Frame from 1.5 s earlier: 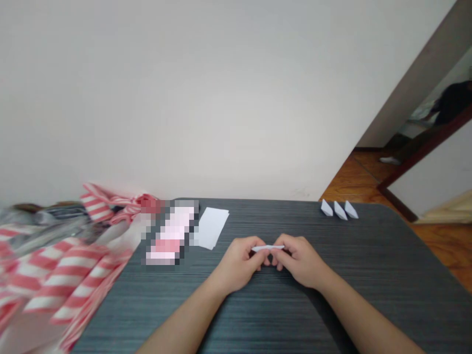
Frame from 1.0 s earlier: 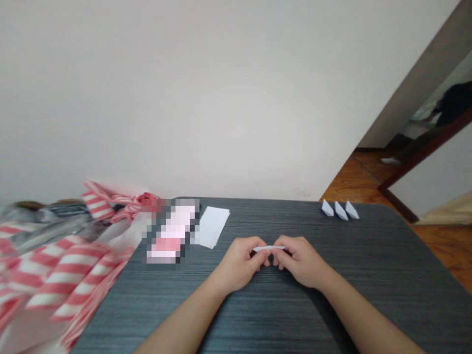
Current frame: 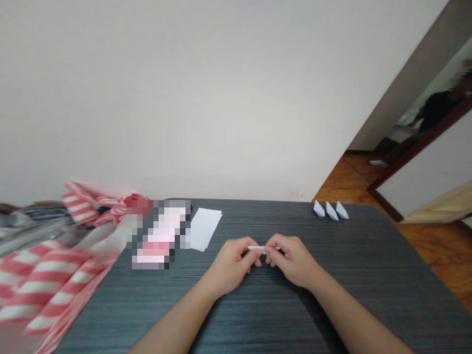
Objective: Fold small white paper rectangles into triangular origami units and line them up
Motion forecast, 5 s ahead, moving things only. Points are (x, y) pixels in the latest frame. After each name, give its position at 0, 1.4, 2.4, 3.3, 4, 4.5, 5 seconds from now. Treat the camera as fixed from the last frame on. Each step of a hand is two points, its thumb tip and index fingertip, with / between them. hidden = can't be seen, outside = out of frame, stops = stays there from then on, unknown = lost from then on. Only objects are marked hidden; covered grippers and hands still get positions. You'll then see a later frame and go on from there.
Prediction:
left hand: (262, 250)/(261, 263) (259, 245)/(258, 244) (260, 249)/(263, 255) (258, 251)/(262, 260) (258, 248)/(262, 254) stops

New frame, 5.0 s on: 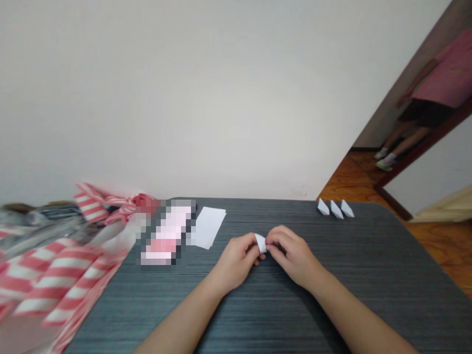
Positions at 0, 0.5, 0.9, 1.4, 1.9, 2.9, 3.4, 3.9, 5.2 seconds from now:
left hand: (262, 247)/(266, 253) (262, 248)/(267, 255) (262, 249)/(265, 257) (262, 248)/(267, 254) (262, 247)/(267, 253) (262, 245)/(267, 251) (262, 245)/(267, 252) (262, 246)/(267, 251) (264, 242)/(265, 240)

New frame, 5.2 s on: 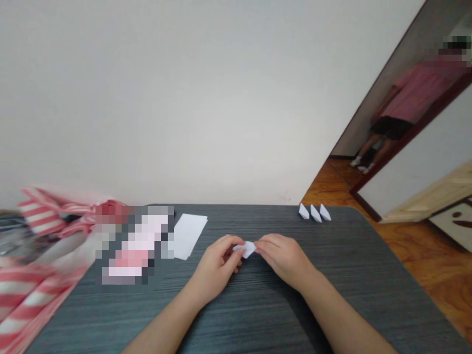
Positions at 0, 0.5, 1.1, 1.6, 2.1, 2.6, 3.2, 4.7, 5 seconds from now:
folded white origami unit: (247, 249) (294, 209) stops
white paper rectangle: (187, 236) (187, 236) (187, 236) (187, 236) (187, 236) (184, 235) (224, 238) (246, 257) (250, 253)
left hand: (244, 250)/(246, 248) (242, 246)/(241, 240) (242, 248)/(242, 243) (239, 251)/(242, 247) (201, 237)/(198, 230) (195, 236)/(195, 241) (207, 230)/(211, 235) (239, 246)/(239, 243) (239, 246)/(240, 240)
right hand: (257, 253)/(252, 252) (300, 216)/(297, 218) (297, 216)/(297, 220) (276, 235)/(273, 230) (266, 247)/(261, 234) (267, 247)/(261, 234) (267, 246)/(262, 233) (256, 251)/(251, 240) (258, 248)/(253, 242)

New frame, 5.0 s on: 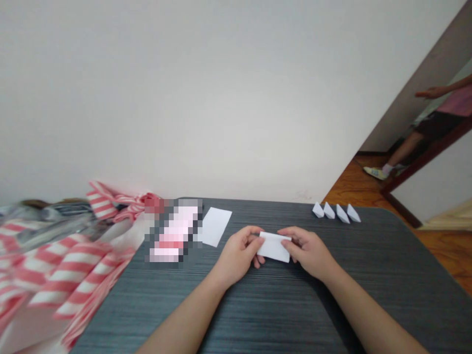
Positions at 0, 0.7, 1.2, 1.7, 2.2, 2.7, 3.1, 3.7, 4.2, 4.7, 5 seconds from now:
white paper rectangle: (274, 247) (277, 245) (278, 251) (281, 257) (281, 260) (280, 257) (278, 252) (278, 249) stops
left hand: (265, 239)/(264, 234) (266, 241)/(265, 248) (268, 245)/(266, 254) (272, 251)/(268, 261) (272, 252)/(268, 264) (270, 251)/(268, 260) (268, 247)/(266, 256) (268, 245)/(265, 251) stops
right hand: (282, 242)/(277, 237) (284, 241)/(279, 236) (281, 244)/(276, 239) (277, 244)/(276, 251) (275, 246)/(273, 252) (277, 244)/(276, 252) (280, 241)/(280, 251) (283, 239)/(285, 249) stops

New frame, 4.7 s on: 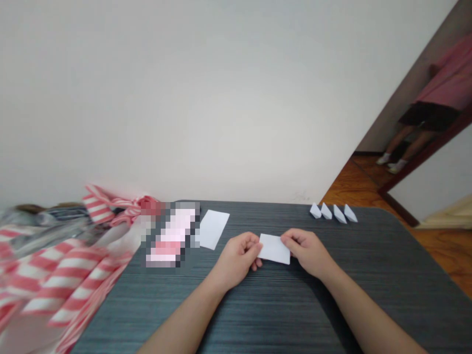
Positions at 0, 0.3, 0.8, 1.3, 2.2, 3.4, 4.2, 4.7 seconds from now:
white paper rectangle: (274, 249) (274, 248) (275, 250) (270, 260) (273, 259) (274, 256) (269, 248) (270, 250)
left hand: (264, 245)/(262, 250) (264, 243)/(262, 250) (265, 244)/(262, 251) (263, 245)/(261, 259) (265, 247)/(264, 262) (266, 249)/(266, 259) (263, 242)/(264, 240) (263, 242)/(264, 242)
right hand: (282, 239)/(282, 249) (282, 239)/(283, 249) (282, 240)/(285, 252) (277, 246)/(280, 260) (280, 240)/(281, 250) (276, 244)/(271, 235) (278, 245)/(271, 240) (281, 248)/(270, 250)

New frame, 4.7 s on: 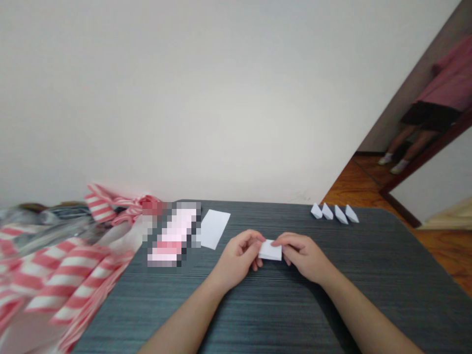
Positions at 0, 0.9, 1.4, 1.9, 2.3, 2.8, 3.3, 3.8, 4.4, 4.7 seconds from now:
left hand: (264, 242)/(265, 242) (266, 245)/(266, 253) (267, 246)/(266, 256) (267, 248)/(267, 257) (268, 252)/(268, 262) (269, 255)/(273, 269) (270, 255)/(274, 271) (269, 252)/(271, 269) (270, 251)/(268, 263) (269, 250)/(266, 262)
right hand: (282, 248)/(271, 250) (280, 243)/(273, 243) (280, 244)/(273, 240) (278, 246)/(272, 244) (275, 249)/(269, 249) (273, 248)/(272, 255) (273, 248)/(273, 255) (274, 247)/(275, 255) (278, 244)/(282, 255) (278, 244)/(282, 256)

